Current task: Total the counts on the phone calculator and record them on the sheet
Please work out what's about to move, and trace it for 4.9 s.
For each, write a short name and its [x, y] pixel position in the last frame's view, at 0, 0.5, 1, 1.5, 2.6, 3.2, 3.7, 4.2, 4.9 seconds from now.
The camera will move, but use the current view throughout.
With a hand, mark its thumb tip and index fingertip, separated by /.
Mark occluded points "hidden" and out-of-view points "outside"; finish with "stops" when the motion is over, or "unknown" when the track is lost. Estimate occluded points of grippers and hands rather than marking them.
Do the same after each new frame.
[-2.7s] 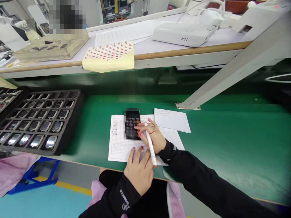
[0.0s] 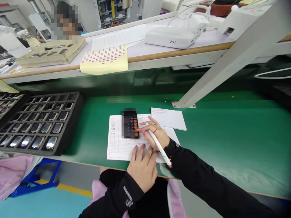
white pen with red end: [159, 145] [168, 143] [193, 139] [144, 146] [160, 143] [172, 138] [187, 135] [149, 147] [150, 150]
left hand: [156, 165]/[157, 151] [156, 164]/[158, 151] [160, 165]/[163, 152] [160, 166]/[160, 158] [162, 166]/[161, 152] [162, 166]/[162, 152] [163, 167]/[166, 153] [164, 167]/[164, 158] [163, 169]/[163, 160]
right hand: [143, 133]/[142, 133] [151, 125]/[147, 129] [177, 115]/[168, 119] [130, 141]/[130, 137] [143, 130]/[140, 132] [154, 120]/[148, 126] [178, 113]/[171, 114] [134, 135]/[133, 135] [133, 139]/[132, 139]

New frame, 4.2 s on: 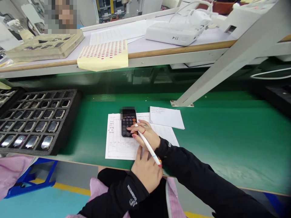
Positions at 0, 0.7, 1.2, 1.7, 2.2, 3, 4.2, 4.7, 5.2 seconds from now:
white pen with red end: [148, 146] [150, 149] [160, 142] [161, 144] [144, 148] [154, 138] [162, 141] [178, 135] [167, 143]
right hand: [133, 134]/[132, 134] [132, 138]/[131, 138] [143, 127]/[140, 127] [143, 128]/[138, 129] [135, 139]/[133, 137] [141, 126]/[142, 126] [144, 127]/[141, 128] [161, 114]/[156, 119] [146, 129]/[143, 131]

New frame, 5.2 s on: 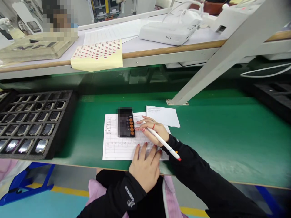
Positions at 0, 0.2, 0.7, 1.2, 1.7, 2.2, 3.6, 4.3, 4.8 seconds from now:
white pen with red end: [163, 142] [163, 142] [163, 143] [164, 145] [166, 142] [170, 137] [203, 139] [200, 139] [199, 139]
right hand: [142, 129]/[139, 131] [142, 129]/[140, 130] [142, 131]/[138, 132] [141, 132]/[137, 133] [145, 126]/[139, 130] [150, 119]/[141, 126] [167, 127]/[171, 132] [172, 132]/[182, 142] [171, 133]/[181, 142]

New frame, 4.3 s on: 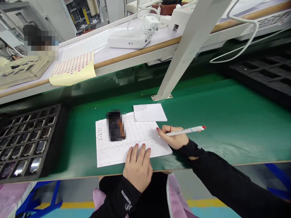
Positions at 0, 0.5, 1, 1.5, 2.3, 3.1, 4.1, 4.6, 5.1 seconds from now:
white pen with red end: [183, 131] [182, 131] [184, 132] [185, 132] [187, 130] [193, 132] [166, 139] [125, 130] [127, 130]
right hand: [158, 129]/[169, 137] [158, 130]/[168, 137] [159, 129]/[170, 136] [161, 130]/[172, 136] [161, 128]/[173, 136] [166, 126]/[173, 135] [141, 121]/[139, 115] [113, 121]/[111, 120] [115, 122]/[115, 121]

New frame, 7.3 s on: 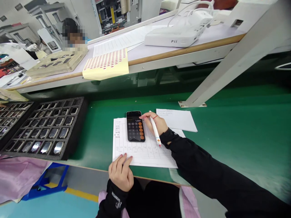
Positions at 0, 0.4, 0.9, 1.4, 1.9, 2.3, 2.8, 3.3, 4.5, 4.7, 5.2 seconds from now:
white pen with red end: [156, 130] [155, 130] [155, 130] [155, 129] [155, 129] [155, 130] [142, 140] [142, 140] [155, 150] [160, 146] [157, 146]
left hand: [125, 167]/[132, 158] [125, 166]/[132, 157] [126, 167]/[132, 158] [128, 167]/[134, 156] [137, 167]/[142, 156] stops
right hand: [144, 117]/[141, 117] [144, 118]/[142, 117] [144, 118]/[142, 118] [144, 118]/[142, 117] [145, 118]/[142, 116] [145, 119]/[141, 116] [133, 134]/[130, 128] [133, 134]/[129, 127] [139, 137]/[137, 138] [144, 130]/[141, 131] [142, 132]/[139, 133]

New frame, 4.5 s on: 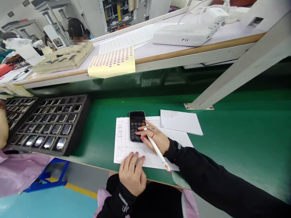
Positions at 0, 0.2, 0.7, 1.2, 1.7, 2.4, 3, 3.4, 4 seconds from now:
white pen with red end: [158, 151] [163, 147] [161, 147] [154, 153] [166, 158] [154, 155] [145, 143] [149, 149] [152, 153]
right hand: [142, 138]/[140, 138] [148, 130]/[145, 131] [145, 132]/[142, 133] [139, 139]/[138, 141] [148, 140]/[145, 141] [142, 146]/[141, 140] [138, 136]/[136, 132] [141, 141]/[138, 137] [141, 142]/[139, 139]

